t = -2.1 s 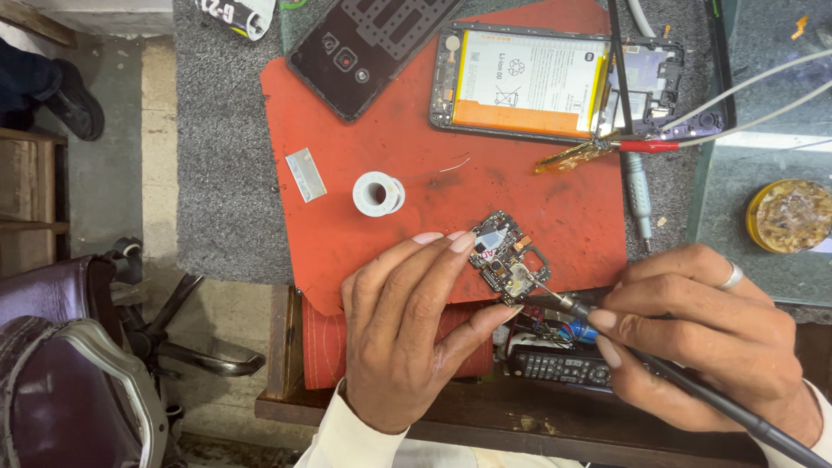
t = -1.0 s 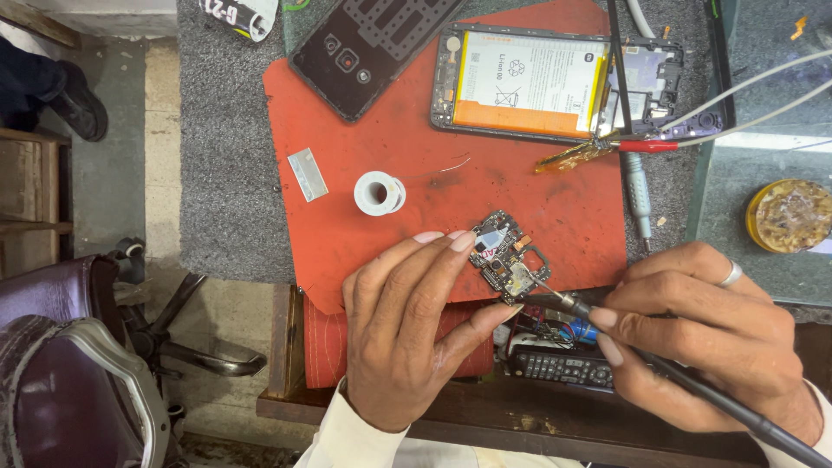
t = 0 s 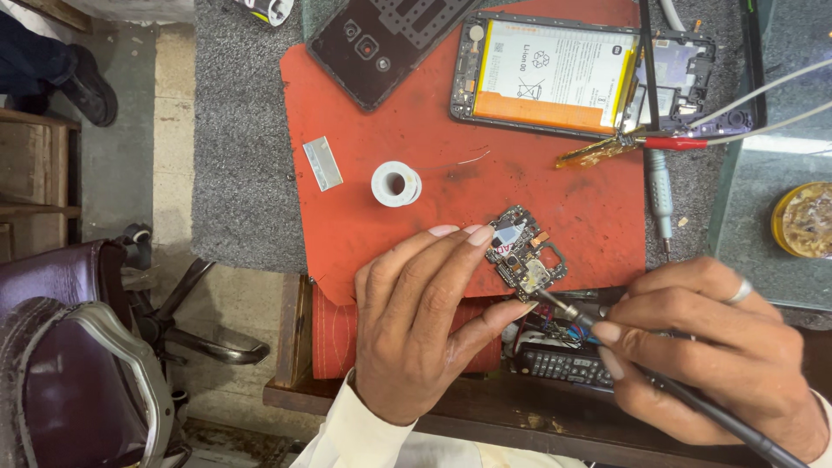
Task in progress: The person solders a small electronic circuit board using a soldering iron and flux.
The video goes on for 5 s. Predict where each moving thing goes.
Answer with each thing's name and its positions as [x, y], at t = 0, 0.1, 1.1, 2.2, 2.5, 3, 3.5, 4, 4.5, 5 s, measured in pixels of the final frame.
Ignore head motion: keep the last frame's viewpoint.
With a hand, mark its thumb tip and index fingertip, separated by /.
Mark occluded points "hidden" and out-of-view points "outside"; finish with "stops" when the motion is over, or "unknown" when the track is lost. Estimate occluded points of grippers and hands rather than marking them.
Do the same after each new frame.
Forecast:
black soldering iron: [675, 389] [674, 389] [672, 386] [674, 384] [678, 381] [673, 382] [675, 384] [683, 378] [689, 373] [687, 371]
right hand: [603, 342]/[618, 335] [600, 348]/[614, 335] [592, 340]/[600, 325] [601, 342]/[606, 325] [610, 347]/[616, 329] [605, 339]/[614, 323] [605, 338]/[611, 321] [605, 329]/[612, 315] [606, 328]/[613, 312] [602, 324]/[609, 308]

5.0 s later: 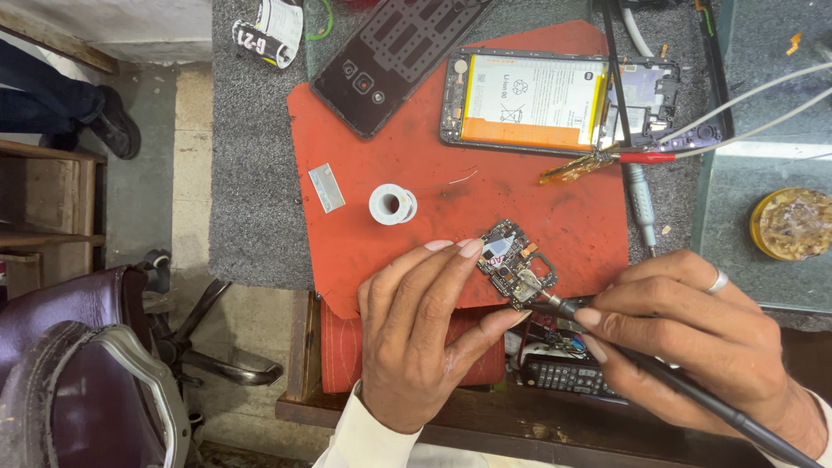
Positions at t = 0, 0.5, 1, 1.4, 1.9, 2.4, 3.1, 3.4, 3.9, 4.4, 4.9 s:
black soldering iron: [668, 374] [674, 375] [677, 380] [684, 384] [686, 384] [671, 395] [673, 396] [675, 394] [671, 391] [666, 385] [660, 387]
right hand: [589, 332]/[593, 315] [597, 332]/[603, 315] [600, 333]/[609, 321] [608, 334]/[611, 319] [613, 341]/[616, 328] [604, 345]/[608, 332] [602, 356]/[602, 344] [600, 352]/[600, 342] [594, 353]/[595, 341] [593, 347]/[591, 330] [590, 345]/[589, 329]

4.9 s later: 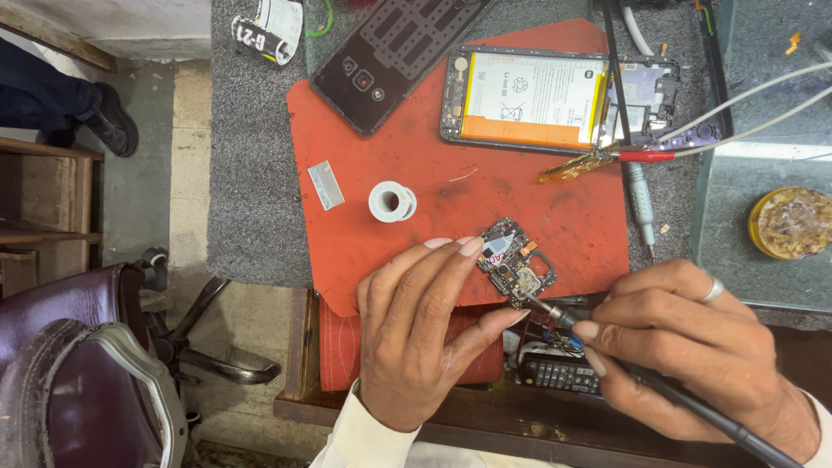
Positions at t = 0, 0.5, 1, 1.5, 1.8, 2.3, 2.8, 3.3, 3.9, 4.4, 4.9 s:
black soldering iron: [660, 385] [660, 388] [670, 377] [667, 380] [668, 375] [667, 373] [671, 373] [678, 377] [683, 382] [674, 378] [667, 389]
right hand: [590, 343]/[589, 327] [591, 346]/[587, 328] [594, 338]/[597, 324] [594, 332]/[597, 320] [591, 333]/[595, 319] [590, 331]/[595, 317] [594, 330]/[600, 317] [600, 331]/[605, 319] [604, 334]/[607, 320] [601, 336]/[602, 320] [602, 347]/[601, 330]

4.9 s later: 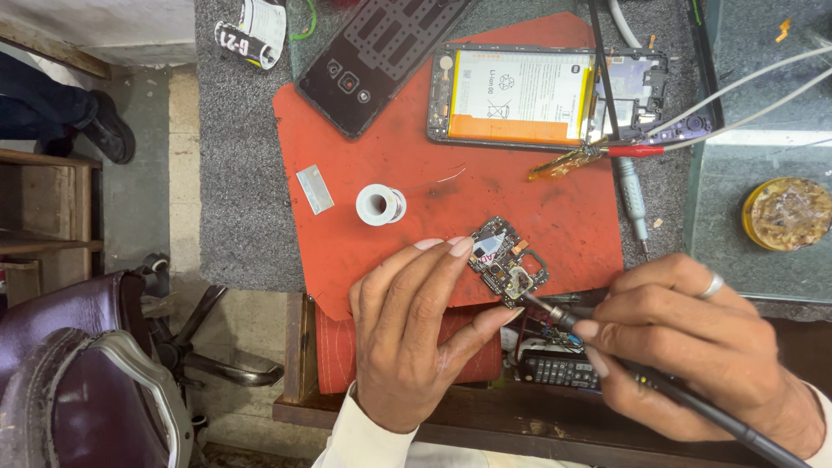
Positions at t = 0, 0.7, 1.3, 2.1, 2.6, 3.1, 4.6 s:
right hand: [594, 343]/[593, 326] [594, 344]/[591, 329] [588, 351]/[589, 335] [591, 339]/[592, 322] [589, 333]/[591, 319] [588, 331]/[593, 317] [580, 330]/[583, 314]

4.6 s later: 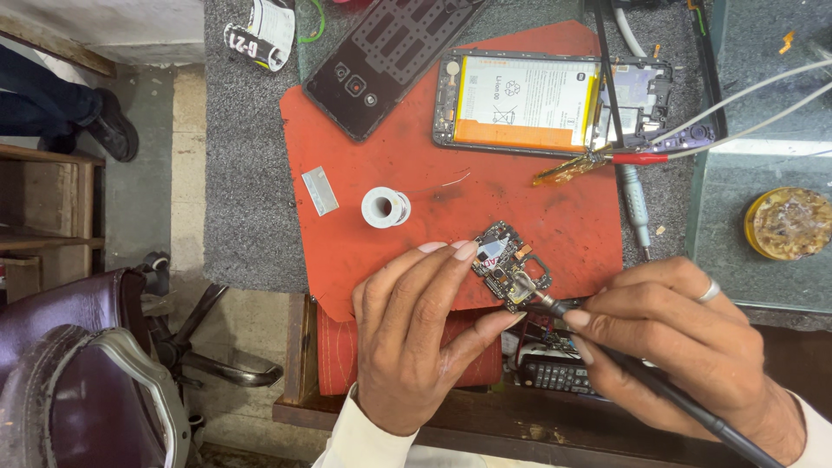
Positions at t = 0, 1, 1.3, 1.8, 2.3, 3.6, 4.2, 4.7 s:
black soldering iron: [653, 378] [659, 380] [655, 390] [650, 393] [649, 391] [659, 391] [671, 388] [668, 387]
right hand: [583, 333]/[587, 318] [589, 343]/[589, 327] [589, 345]/[591, 328] [588, 350]/[587, 334] [582, 355]/[582, 338] [594, 354]/[593, 339] [600, 347]/[599, 333] [599, 346]/[602, 332]

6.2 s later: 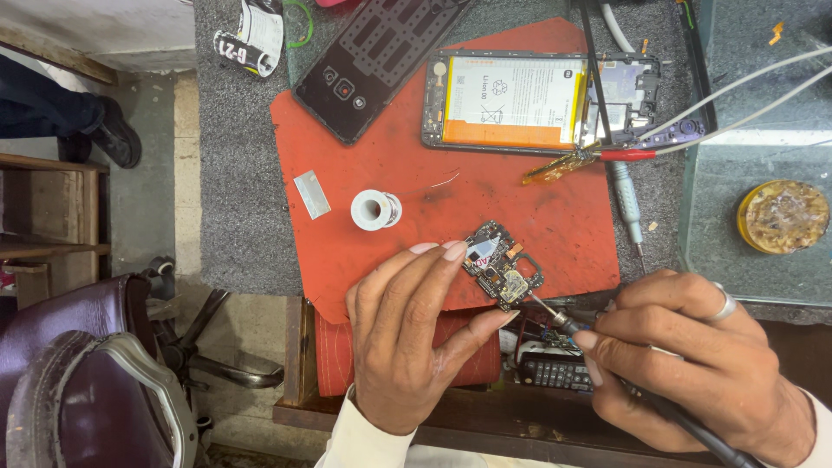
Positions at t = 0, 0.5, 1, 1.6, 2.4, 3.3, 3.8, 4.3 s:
black soldering iron: [650, 399] [632, 400] [631, 400] [629, 400] [630, 401] [640, 399] stops
right hand: [594, 345]/[590, 332] [583, 354]/[589, 349] [585, 353]/[586, 349] [580, 362]/[586, 349] [580, 365]/[586, 349] [587, 353]/[590, 343] [584, 356]/[590, 343] [582, 361]/[589, 344]

